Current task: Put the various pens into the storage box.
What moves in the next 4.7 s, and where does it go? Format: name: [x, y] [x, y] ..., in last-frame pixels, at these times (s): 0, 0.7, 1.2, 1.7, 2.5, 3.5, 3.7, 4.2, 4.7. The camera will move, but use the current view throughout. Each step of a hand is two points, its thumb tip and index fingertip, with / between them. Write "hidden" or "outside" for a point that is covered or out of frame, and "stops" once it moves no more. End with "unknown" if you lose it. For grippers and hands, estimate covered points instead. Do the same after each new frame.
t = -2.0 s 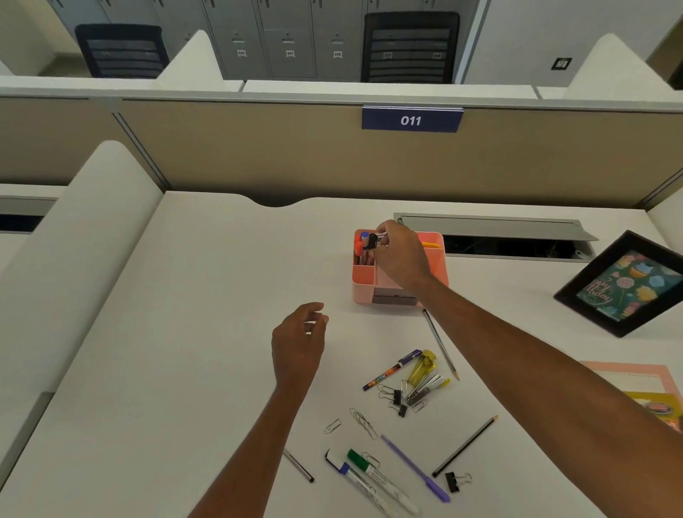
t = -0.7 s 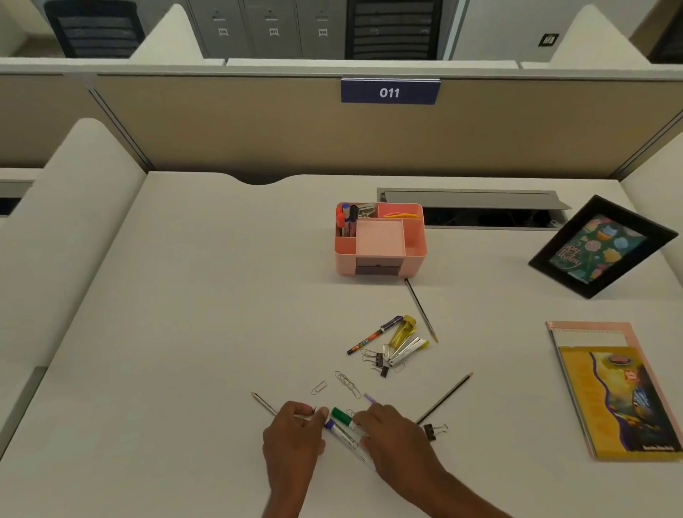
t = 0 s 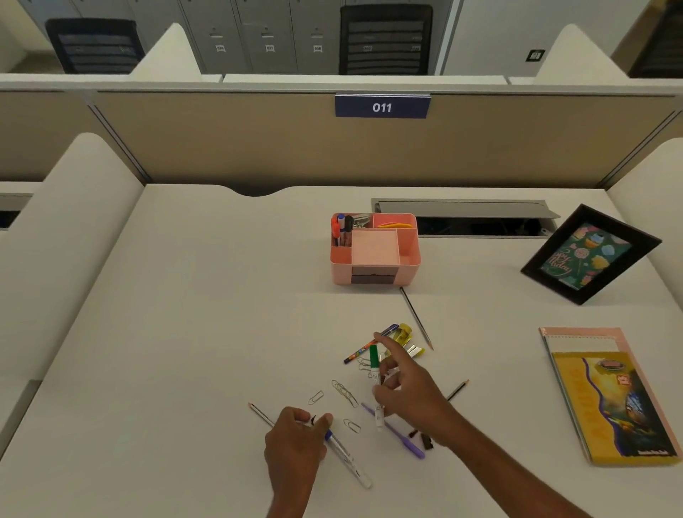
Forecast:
green-capped white marker: [377, 387] [379, 340] [361, 273] [352, 217] [348, 229] stops
blue-capped white marker: [347, 459] [340, 417] [334, 324] [325, 295] [318, 297] [319, 243] [330, 219] [349, 218] [343, 228]
left hand: [329, 412]/[310, 421] [324, 389]/[323, 388] [319, 316]/[307, 308] [312, 292]/[298, 283] [307, 293]/[293, 284] [308, 236]/[294, 226] [324, 218]/[315, 205] [318, 215]/[318, 215] [320, 249]/[329, 267]
right hand: [376, 389]/[375, 334] [381, 325]/[382, 307] [370, 255]/[372, 243] [360, 201]/[363, 189] [352, 225]/[350, 216] [354, 230]/[352, 219] [336, 231]/[334, 213] [345, 211]/[350, 200] [342, 223]/[344, 214]

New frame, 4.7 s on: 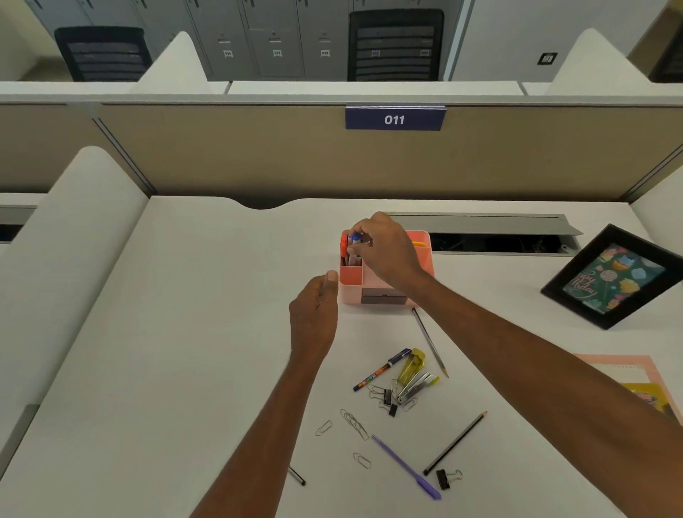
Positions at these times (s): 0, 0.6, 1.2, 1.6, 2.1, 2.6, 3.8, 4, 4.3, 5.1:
striped pencil: [295, 473] [295, 473] [295, 473] [295, 473] [295, 473] [280, 488] [301, 464] [314, 446] [340, 388] [358, 265]
left hand: [330, 274]/[338, 291] [316, 301]/[322, 322] [308, 348]/[314, 343] [327, 388]/[334, 380] [344, 429]/[348, 419] [289, 445]/[279, 456] [286, 415]/[283, 418] [298, 395]/[296, 386] [319, 351]/[314, 347] [346, 251]/[339, 247]
right hand: [352, 243]/[354, 234] [352, 251]/[352, 242] [363, 254]/[363, 238] [373, 326]/[371, 317] [398, 427]/[397, 419] [421, 440]/[420, 430] [449, 404]/[447, 398] [458, 384]/[457, 374] [448, 364]/[452, 360] [453, 366]/[457, 373]

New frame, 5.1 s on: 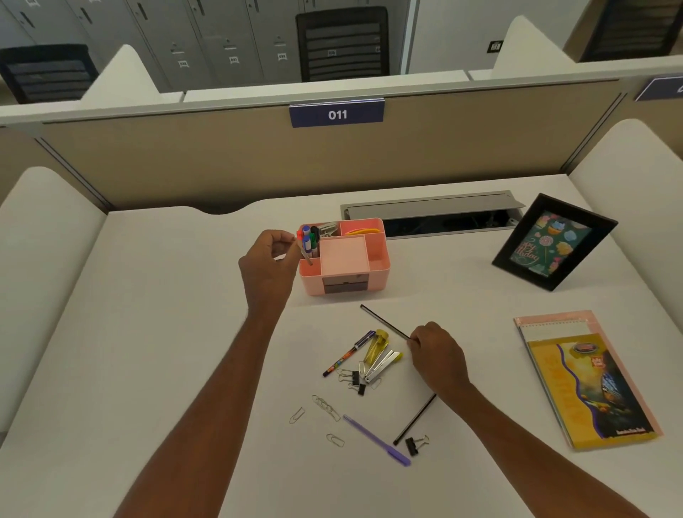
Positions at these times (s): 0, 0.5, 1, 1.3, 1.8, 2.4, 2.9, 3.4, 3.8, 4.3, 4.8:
grey striped pencil: [388, 325] [387, 322] [387, 323] [393, 321] [378, 292] [319, 261] [308, 247] [307, 260] stops
left hand: [295, 242]/[289, 239] [297, 246]/[291, 247] [298, 253]/[293, 254] [300, 252]/[293, 253] [297, 258]/[286, 253] [321, 246]/[315, 230] [301, 234]/[295, 222] [284, 267]/[285, 258] [285, 270]/[286, 259] [286, 289]/[278, 275] [378, 378]/[374, 364]
right hand: [415, 341]/[419, 347] [415, 341]/[418, 347] [415, 341]/[417, 348] [421, 339]/[418, 345] [406, 289]/[404, 282] [326, 234]/[321, 224] [306, 225]/[302, 219] [304, 241]/[301, 238] [300, 241]/[298, 238] [316, 249]/[319, 245] [370, 336]/[368, 332]

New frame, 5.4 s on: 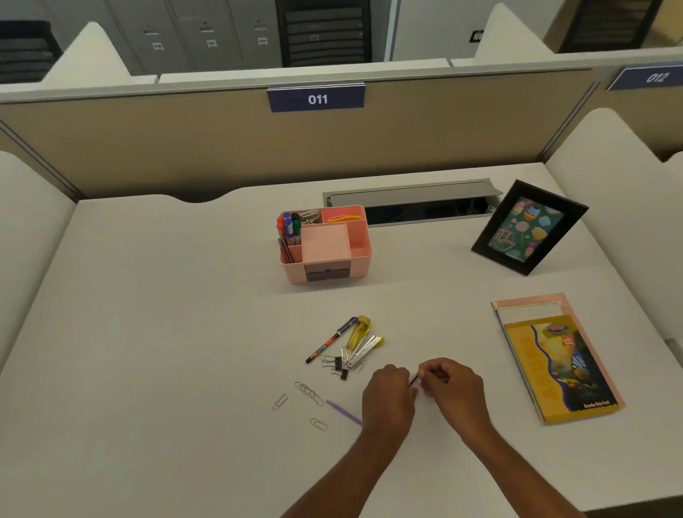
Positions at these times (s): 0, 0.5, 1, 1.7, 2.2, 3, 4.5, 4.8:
black pencil: [414, 379] [418, 369] [360, 305] [290, 238] [286, 245] stops
yellow highlighter: [357, 333] [357, 333] [357, 333] [357, 333] [357, 333] [357, 333] [360, 328] [354, 307]
left hand: [412, 380]/[406, 379] [418, 369]/[412, 370] [362, 309]/[360, 303] [296, 306]/[294, 292] [286, 314]/[289, 303] [281, 320]/[283, 309] [359, 330]/[357, 325] [355, 316]/[356, 298]
right hand: [423, 374]/[419, 372] [426, 363]/[429, 350] [374, 294]/[373, 285] [296, 215]/[296, 213] [282, 231]/[284, 228] [298, 233]/[297, 227] [363, 315]/[368, 317] [360, 295]/[363, 287]

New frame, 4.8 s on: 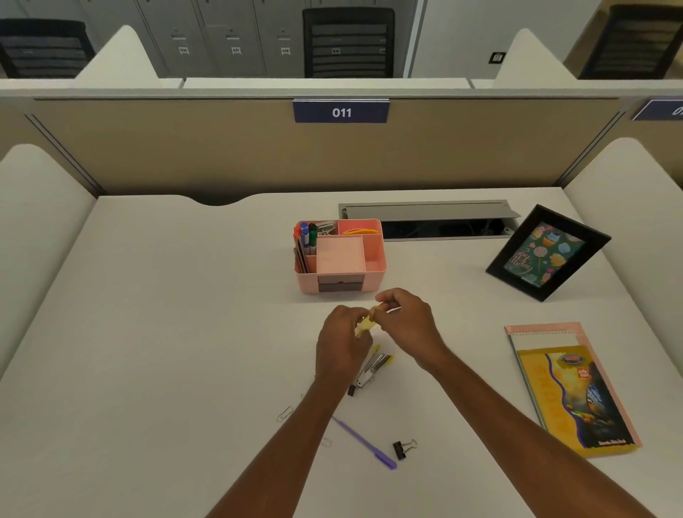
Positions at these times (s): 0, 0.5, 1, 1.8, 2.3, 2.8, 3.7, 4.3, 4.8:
yellow highlighter: [366, 323] [343, 270] [325, 254] stops
blue and orange patterned pen: [323, 355] [323, 355] [323, 355] [323, 355] [323, 355] [346, 343] [376, 312] [388, 249] [373, 240]
left hand: [366, 331]/[368, 314] [342, 283]/[340, 269] [319, 278]/[324, 257] [321, 277]/[316, 254] [305, 304]/[307, 280] [349, 340]/[346, 330] [376, 315]/[377, 302] [365, 302]/[355, 281] [342, 331]/[337, 312]
right hand: [373, 311]/[376, 303] [346, 275]/[352, 269] [328, 260]/[329, 257] [327, 255]/[324, 247] [339, 282]/[342, 270] [372, 353]/[373, 343] [390, 294]/[390, 290] [404, 225]/[406, 219] [376, 228]/[373, 224]

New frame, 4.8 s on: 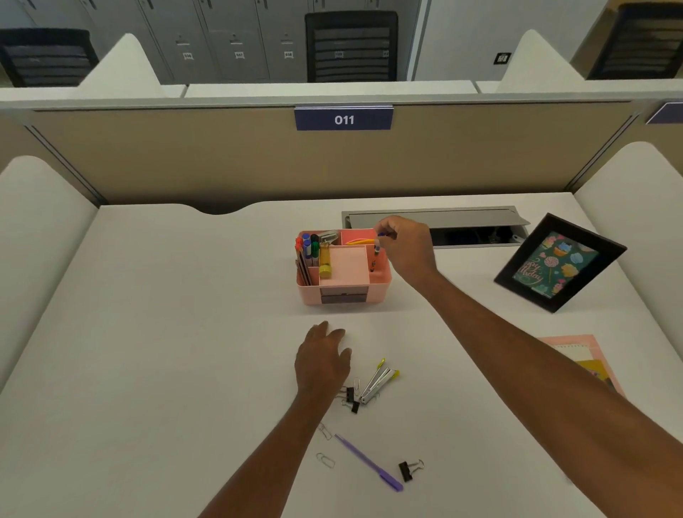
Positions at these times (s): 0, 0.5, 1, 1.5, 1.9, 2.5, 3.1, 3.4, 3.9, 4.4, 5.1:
purple pen: [369, 462] [369, 462] [369, 462] [385, 478] [383, 473] [398, 412] [398, 318] [392, 253] [380, 250] stops
left hand: [346, 345]/[340, 325] [342, 347]/[344, 332] [346, 346]/[338, 324] [391, 465]/[392, 435] [371, 492]/[378, 481] [395, 412]/[395, 407] [382, 345]/[373, 325] [341, 352]/[326, 328] [327, 361]/[321, 336] stops
right hand: [380, 239]/[377, 235] [371, 240]/[367, 235] [379, 236]/[382, 218] [392, 335]/[394, 322] [409, 396]/[409, 381] [414, 394]/[416, 383] [421, 303]/[418, 291] [409, 241]/[407, 235] [385, 236]/[382, 236] [384, 236]/[386, 233] [391, 237]/[397, 234]

